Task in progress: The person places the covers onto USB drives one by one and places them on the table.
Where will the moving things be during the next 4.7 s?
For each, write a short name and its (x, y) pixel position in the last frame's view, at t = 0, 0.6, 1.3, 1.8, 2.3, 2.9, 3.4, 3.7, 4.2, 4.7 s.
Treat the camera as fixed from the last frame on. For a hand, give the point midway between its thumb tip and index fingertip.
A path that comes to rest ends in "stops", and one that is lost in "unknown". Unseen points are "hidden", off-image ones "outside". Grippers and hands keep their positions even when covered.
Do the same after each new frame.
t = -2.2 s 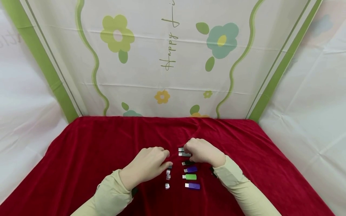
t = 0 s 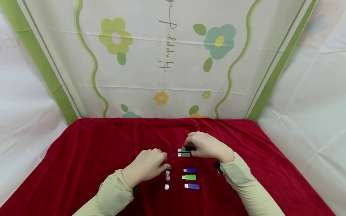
black USB cap: (169, 168) (169, 168) (170, 166) (171, 166) (171, 166) (172, 160) (163, 144) (164, 142) (165, 142) (169, 145)
left hand: (164, 168) (162, 167) (168, 168) (168, 169) (169, 169) (171, 164) (164, 149) (165, 146) (166, 146) (170, 150)

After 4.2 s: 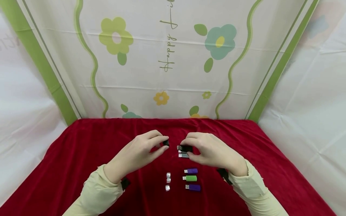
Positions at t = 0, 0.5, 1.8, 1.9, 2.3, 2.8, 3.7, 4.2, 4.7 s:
black USB cap: (166, 143) (169, 147) (171, 150) (171, 150) (171, 150) (171, 152) (172, 150) stops
left hand: (167, 147) (170, 151) (172, 154) stops
right hand: (185, 152) (185, 152) (183, 155) (182, 155) (182, 155) (182, 156) (179, 154) stops

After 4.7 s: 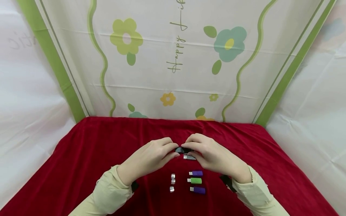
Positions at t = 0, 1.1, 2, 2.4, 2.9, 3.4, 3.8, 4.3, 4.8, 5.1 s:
black USB drive: (186, 151) (185, 152) (190, 153) (190, 159) (190, 161) stops
black USB cap: (179, 150) (178, 152) (183, 154) (185, 160) stops
left hand: (177, 155) (177, 157) (171, 158) (170, 160) (170, 161) (169, 163) (169, 163) (170, 168) (170, 170) (170, 172)
right hand: (185, 154) (184, 155) (191, 157) (192, 162) (192, 163) (195, 163) (194, 162) (200, 169) (201, 173) (201, 175)

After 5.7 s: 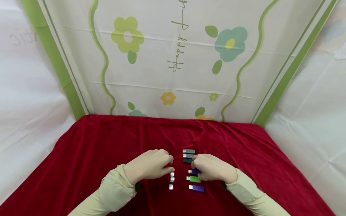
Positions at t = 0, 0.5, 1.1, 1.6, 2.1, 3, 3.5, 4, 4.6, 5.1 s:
purple USB drive: (194, 172) (194, 170) (201, 162) (201, 163) (201, 163) (200, 164) (200, 164) (200, 164) (200, 148) (192, 145)
clear USB cap: (172, 174) (172, 174) (172, 174) (173, 175) (172, 176) hidden hidden hidden (175, 147) (175, 142)
left hand: (169, 172) (167, 173) (172, 174) (170, 177) (166, 179) (165, 183) (166, 185) (167, 185) (175, 152) (176, 145)
right hand: (201, 175) (200, 174) (204, 165) (205, 166) unknown

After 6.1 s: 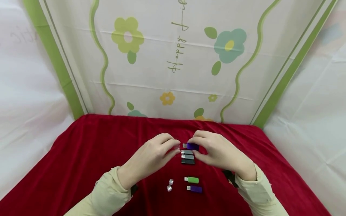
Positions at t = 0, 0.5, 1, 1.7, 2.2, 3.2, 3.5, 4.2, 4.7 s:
purple USB drive: (191, 146) (191, 148) (189, 149) (187, 151) (188, 148) (186, 148) (185, 147) (185, 148) (186, 154)
clear USB cap: (177, 147) (178, 147) (179, 149) (179, 150) (180, 147) (180, 148) (179, 147) (179, 147) (180, 155)
left hand: (179, 150) (179, 151) (179, 152) (179, 153) (178, 150) (178, 151) (177, 151) (178, 152) (176, 159)
right hand: (191, 151) (192, 152) (190, 153) (187, 155) (189, 152) (187, 151) (187, 151) (187, 150) (188, 157)

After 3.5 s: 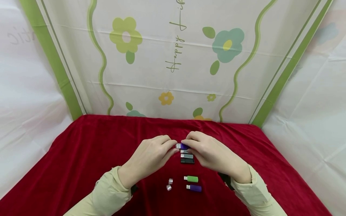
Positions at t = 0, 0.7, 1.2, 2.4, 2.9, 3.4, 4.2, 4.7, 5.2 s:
purple USB drive: (184, 146) (184, 147) (185, 153) (186, 167) stops
clear USB cap: (178, 146) (178, 146) (179, 154) (182, 167) stops
left hand: (176, 150) (177, 151) (175, 158) (168, 163) (168, 165) (169, 163) (169, 169) stops
right hand: (186, 150) (186, 149) (187, 156) (192, 168) (192, 170) (193, 164) (194, 180) (194, 180) (195, 183)

